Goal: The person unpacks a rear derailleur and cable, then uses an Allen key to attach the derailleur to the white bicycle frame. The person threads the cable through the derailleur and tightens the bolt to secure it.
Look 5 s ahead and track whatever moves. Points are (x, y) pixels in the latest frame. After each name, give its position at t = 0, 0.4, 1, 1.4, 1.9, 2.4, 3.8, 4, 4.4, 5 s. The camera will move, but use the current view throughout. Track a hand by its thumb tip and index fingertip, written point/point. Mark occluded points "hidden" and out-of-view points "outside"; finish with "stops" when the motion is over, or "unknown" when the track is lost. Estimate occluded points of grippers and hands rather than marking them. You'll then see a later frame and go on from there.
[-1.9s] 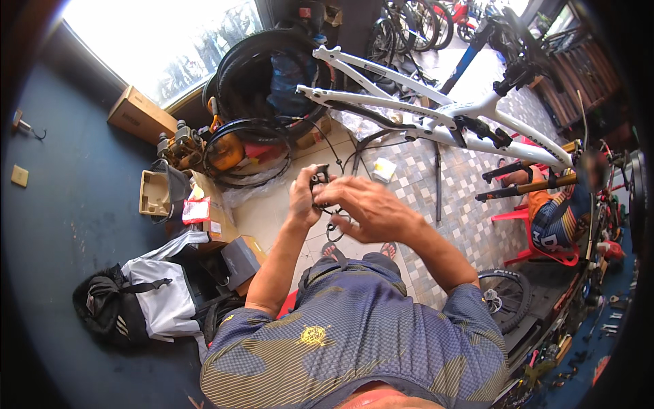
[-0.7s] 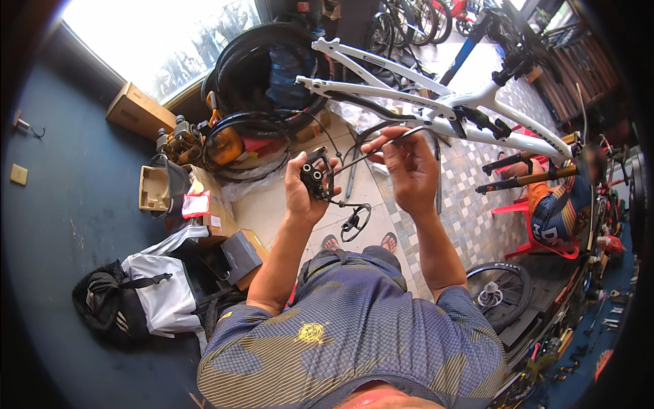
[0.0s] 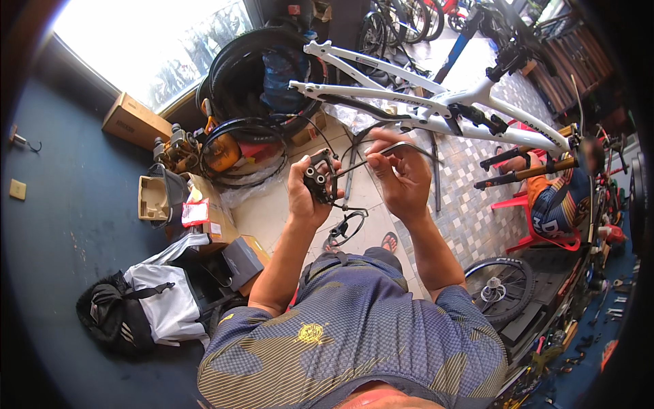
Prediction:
long silver Allen key: (368, 162) (370, 163) (369, 148) (376, 160) (364, 142) (375, 159) (367, 139) (371, 148) (373, 151) (377, 150)
right hand: (371, 158)/(374, 139) (443, 139)/(390, 155) (401, 146)/(396, 137) (434, 124)/(399, 113) (445, 144)/(405, 126) (434, 113)/(407, 108) (411, 132)/(405, 127) (435, 121)/(409, 103) (418, 127)/(404, 117) (437, 114)/(403, 101)

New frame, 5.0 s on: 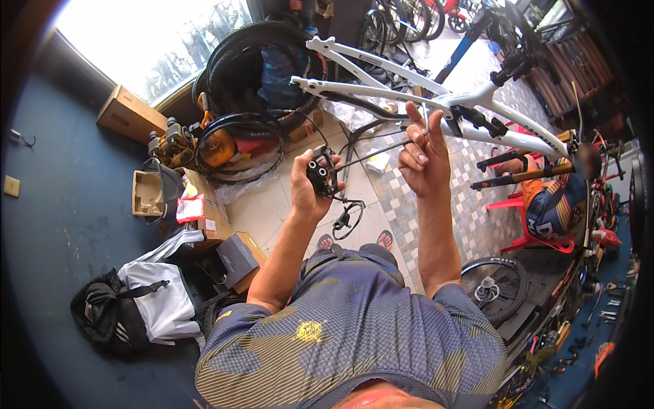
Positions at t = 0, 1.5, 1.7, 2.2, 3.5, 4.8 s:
black brake caliper with coiled hose and lever: (322, 174) (320, 177) (323, 174) (326, 178) (315, 181) (333, 182)
long silver Allen key: (382, 150) (371, 148) (384, 152) (396, 137) (370, 141) (382, 142)
left hand: (305, 152)/(323, 150) (304, 156)/(323, 152) (305, 154)/(323, 150) (310, 157)/(327, 150) (299, 161)/(315, 153) (321, 160)/(333, 151)
right hand: (444, 116)/(410, 103) (434, 133)/(419, 113) (445, 123)/(415, 113) (416, 129)/(407, 122) (378, 147)/(389, 128) (427, 131)/(421, 129)

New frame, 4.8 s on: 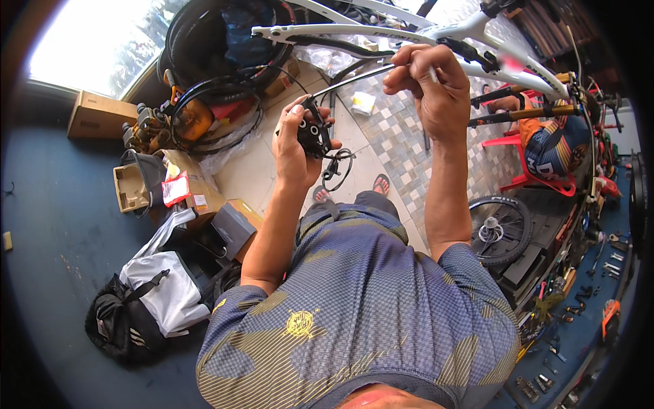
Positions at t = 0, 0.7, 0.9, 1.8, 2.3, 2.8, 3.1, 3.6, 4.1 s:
black brake caliper with coiled hose and lever: (313, 132) (309, 133) (308, 134) (305, 132) (304, 135) (303, 143) (309, 146) stops
long silver Allen key: (363, 77) (357, 78) (355, 77) (355, 77) (350, 68) (352, 86) (357, 84) (358, 88) (354, 91)
left hand: (295, 109)/(308, 97) (289, 111)/(304, 101) (288, 112)/(302, 101) (286, 113)/(298, 100) (282, 113)/(297, 105) (284, 121)/(299, 119) (290, 123)/(305, 122) (293, 127)/(305, 120) (296, 126)/(309, 121)
right hand: (418, 59)/(410, 57) (424, 42)/(396, 29) (407, 53)/(396, 38) (411, 52)/(397, 32) (408, 55)/(390, 40) (401, 46)/(381, 39) (384, 67)/(382, 74) (419, 61)/(389, 46) (397, 60)/(389, 55)

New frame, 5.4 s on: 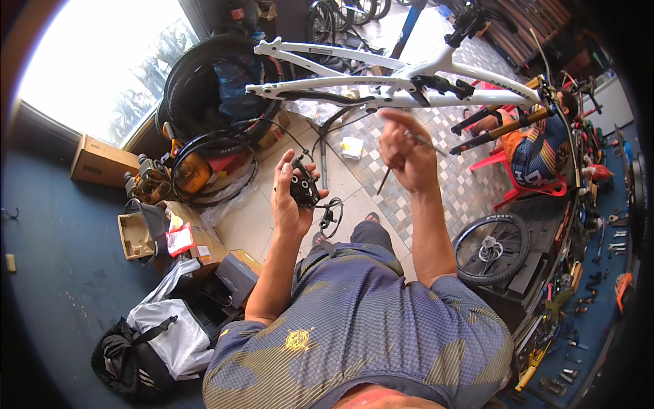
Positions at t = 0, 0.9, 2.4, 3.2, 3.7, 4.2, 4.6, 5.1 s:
black brake caliper with coiled hose and lever: (302, 186) (296, 96) (277, 81) (280, 74) (275, 69) (279, 69) (281, 71) (278, 64)
long silver Allen key: (391, 167) (357, 102) (303, 91) (299, 77) (298, 79) (300, 74) (305, 71) (298, 71)
left hand: (285, 166)/(295, 153) (281, 81)/(289, 75) (279, 61)/(296, 67) (279, 54)/(294, 58) (276, 52)/(290, 56) (276, 50)/(293, 55) (279, 51)/(294, 56) (278, 45)/(293, 51)
right hand: (397, 135)/(380, 115) (322, 90)/(325, 93) (299, 69)/(308, 78) (299, 59)/(306, 63) (295, 59)/(303, 54) (295, 55)/(307, 62) (301, 52)/(312, 68) (302, 59)/(303, 51)

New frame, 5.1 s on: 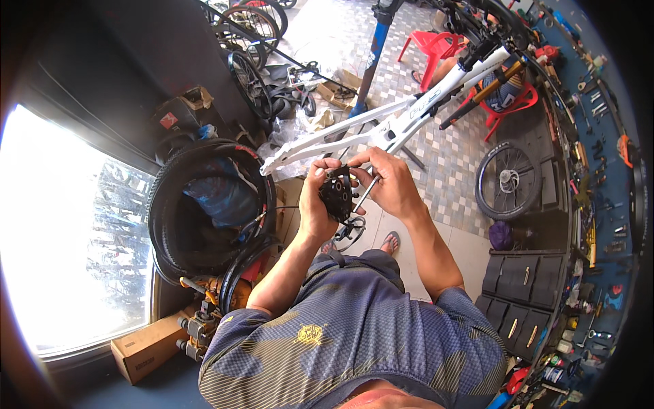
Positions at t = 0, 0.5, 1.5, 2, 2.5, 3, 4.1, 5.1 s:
long silver Allen key: (368, 191) (372, 184) (399, 156) (386, 206) (359, 210) (363, 206) (366, 205) (368, 208)
left hand: (319, 169)/(336, 164) (324, 172)/(338, 165) (313, 170)/(331, 162) (321, 171)/(331, 162) (318, 173)/(329, 162) (319, 170)/(329, 158) stops
right hand: (357, 171)/(356, 162) (354, 161)/(364, 169) (388, 141)/(371, 141) (354, 181)/(367, 191) (349, 190)/(357, 187) (351, 186)/(357, 187) (349, 188)/(356, 183) (354, 189)/(358, 181)

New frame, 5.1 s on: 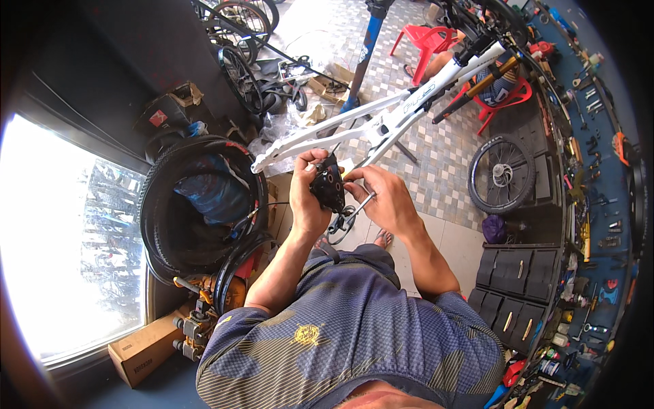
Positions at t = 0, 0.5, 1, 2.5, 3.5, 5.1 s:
black brake caliper with coiled hose and lever: (328, 185) (331, 227) (338, 217) (321, 187) (327, 171) hidden
long silver Allen key: (363, 206) (405, 268) (397, 259) (396, 249) (387, 238) outside
left hand: (308, 167)/(320, 154) (288, 230)/(322, 181) (307, 218)/(331, 173) (295, 159)/(327, 148) (301, 150)/(324, 142) unknown
right hand: (348, 186)/(352, 178) (370, 235)/(377, 215) (366, 228)/(376, 210) (382, 227)/(358, 190) (357, 215)/(364, 197) outside

